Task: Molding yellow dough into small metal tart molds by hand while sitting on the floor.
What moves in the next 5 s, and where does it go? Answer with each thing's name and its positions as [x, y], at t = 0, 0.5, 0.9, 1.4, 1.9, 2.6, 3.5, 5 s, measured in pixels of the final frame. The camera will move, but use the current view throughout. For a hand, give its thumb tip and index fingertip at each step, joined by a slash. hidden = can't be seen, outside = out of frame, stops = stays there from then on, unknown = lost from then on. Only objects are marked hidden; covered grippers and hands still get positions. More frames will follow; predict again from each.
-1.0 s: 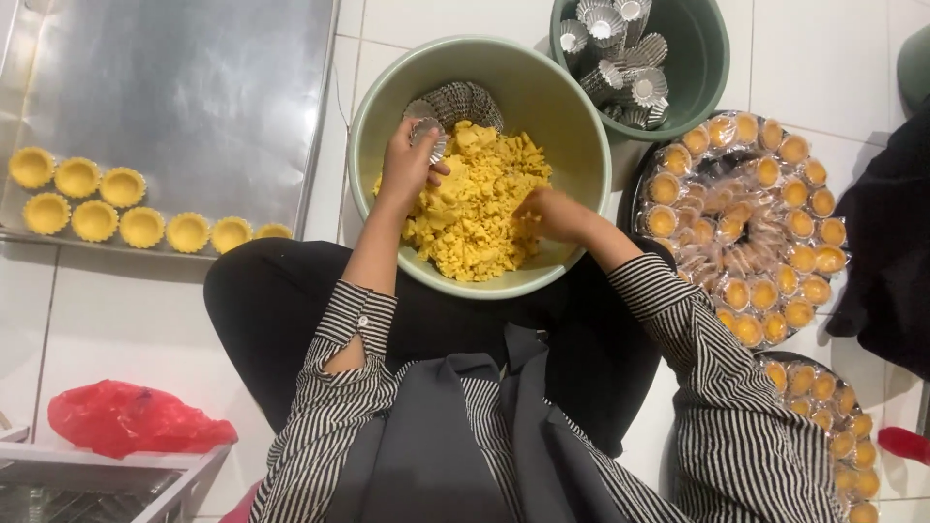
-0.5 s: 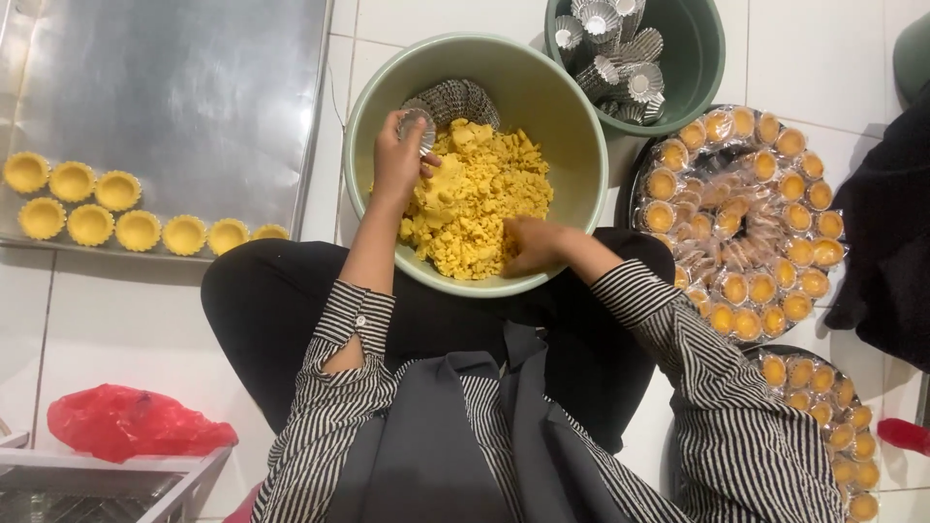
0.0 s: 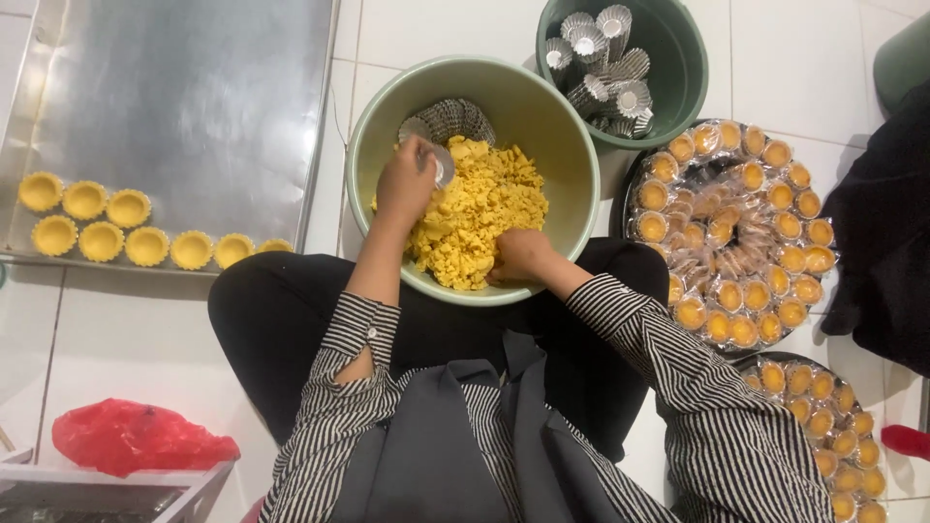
small fluted metal tart mold: [437, 164] [442, 187] stops
left hand: [437, 160]/[436, 155] [438, 186]/[438, 170] [438, 171]/[436, 163] [436, 166]/[435, 160] [437, 169]/[438, 164] [438, 171]/[439, 168] [439, 172]/[440, 169] [434, 185]/[430, 174]
right hand: [490, 281]/[509, 257] [499, 281]/[518, 264] [507, 286]/[523, 266] [509, 261]/[519, 251] [507, 197]/[508, 215] [526, 188]/[513, 198] [556, 170]/[509, 193] [563, 176]/[525, 197]

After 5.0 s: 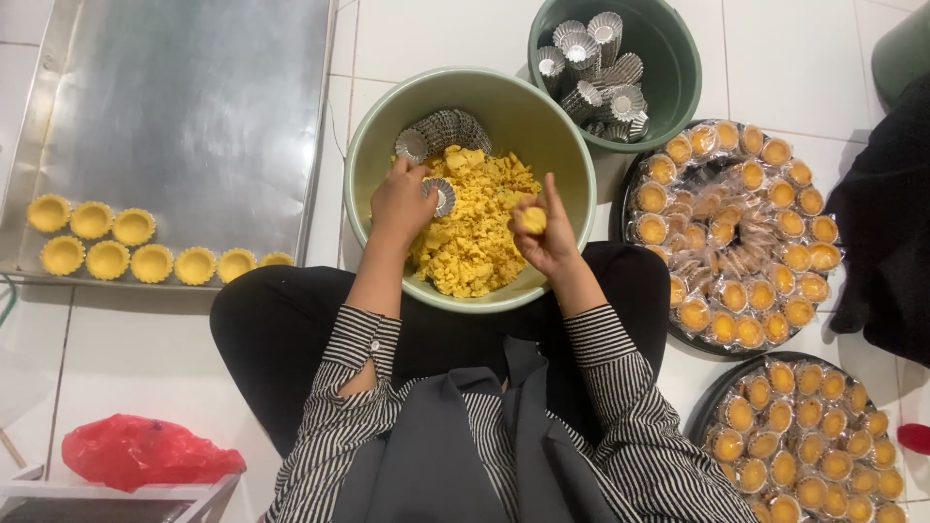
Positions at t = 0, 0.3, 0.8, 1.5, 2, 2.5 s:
small fluted metal tart mold: [439, 196] [439, 190] [477, 204] [447, 183] [467, 199] [484, 208]
small lump of yellow dough: [533, 219] [512, 210] [518, 203] [447, 179] [468, 195] [484, 203]
left hand: [432, 190]/[428, 179] [431, 185]/[429, 178] [470, 192]/[472, 188] [450, 179]/[445, 168] [472, 201]/[463, 182] [488, 210]/[489, 189]
right hand: [559, 176]/[523, 199] [536, 189]/[513, 186] [540, 176]/[508, 193] [499, 224]/[496, 215] [501, 197]/[496, 188] [490, 213]/[483, 209]

